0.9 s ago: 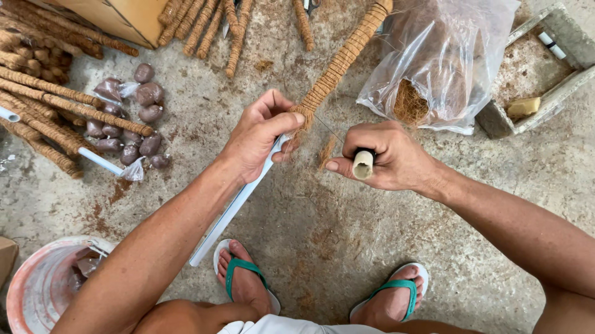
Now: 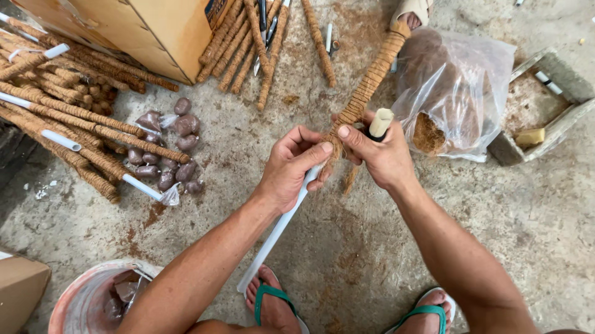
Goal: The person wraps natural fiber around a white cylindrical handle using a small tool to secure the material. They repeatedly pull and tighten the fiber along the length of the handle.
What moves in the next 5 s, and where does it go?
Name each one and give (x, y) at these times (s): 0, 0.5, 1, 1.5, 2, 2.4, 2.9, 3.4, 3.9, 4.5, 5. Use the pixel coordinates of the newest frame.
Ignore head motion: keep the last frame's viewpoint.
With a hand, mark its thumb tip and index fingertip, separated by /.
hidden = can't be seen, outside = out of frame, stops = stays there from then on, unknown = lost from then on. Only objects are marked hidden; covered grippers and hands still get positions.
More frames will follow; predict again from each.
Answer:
white pipe wrapped in coconut fiber: (333, 148) (335, 159) (418, 169) (422, 164) (375, 167) (355, 174) (337, 174) (326, 158) (361, 153) (375, 189) (336, 143)
tube spool of black thread: (377, 129) (380, 147) (456, 159) (460, 159) (406, 154) (389, 154) (372, 156) (391, 150) (410, 148) (362, 128) (382, 150)
loose tuft of coconut fiber: (351, 178) (351, 178) (351, 178) (340, 167) (340, 148) (307, 162) (343, 209) stops
left hand: (326, 146)/(319, 144) (316, 175)/(320, 150) (301, 187)/(296, 184) (333, 177)/(327, 175) (327, 157)/(324, 157) (308, 180)/(303, 175) (356, 180)/(341, 174) (336, 158)/(329, 145) (361, 156)/(357, 158) (383, 192)/(361, 149) (344, 145)/(320, 93)
right hand: (342, 131)/(342, 124) (351, 147)/(346, 145) (423, 155)/(429, 160) (428, 153)/(430, 159) (377, 159)/(377, 159) (363, 163)/(359, 163) (344, 157)/(343, 159) (368, 145)/(356, 142) (388, 146)/(391, 161) (350, 120)/(345, 139) (390, 148)/(371, 150)

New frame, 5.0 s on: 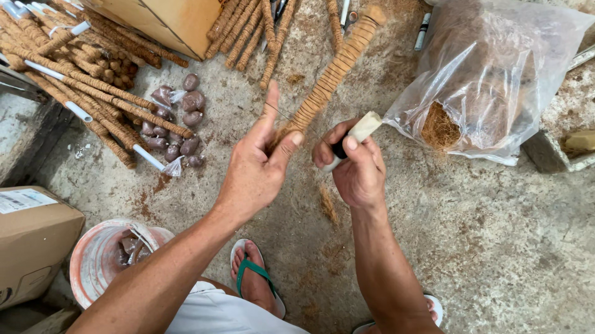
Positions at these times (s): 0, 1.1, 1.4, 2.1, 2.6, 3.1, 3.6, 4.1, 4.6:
white pipe wrapped in coconut fiber: (290, 135) (303, 138) (295, 135) (282, 115) (299, 119) (301, 131) (301, 128) (287, 109) (274, 112)
tube spool of black thread: (346, 145) (341, 128) (326, 123) (305, 139) (363, 120) (351, 118) (336, 113) (298, 119) (330, 141)
left hand: (301, 136)/(270, 79) (296, 161)/(324, 120) (299, 146)/(312, 108) (285, 127)/(263, 70) (297, 140)/(307, 93) (297, 150)/(329, 111) (300, 144)/(317, 104) (290, 120)/(300, 83) (291, 110)/(264, 57)
right hand: (352, 144)/(336, 144) (337, 134)/(347, 101) (307, 138)/(340, 91) (303, 157)/(323, 101) (365, 128)/(359, 112) (341, 127)/(355, 97) (307, 143)/(341, 86) (299, 156)/(316, 88) (314, 153)/(313, 135)

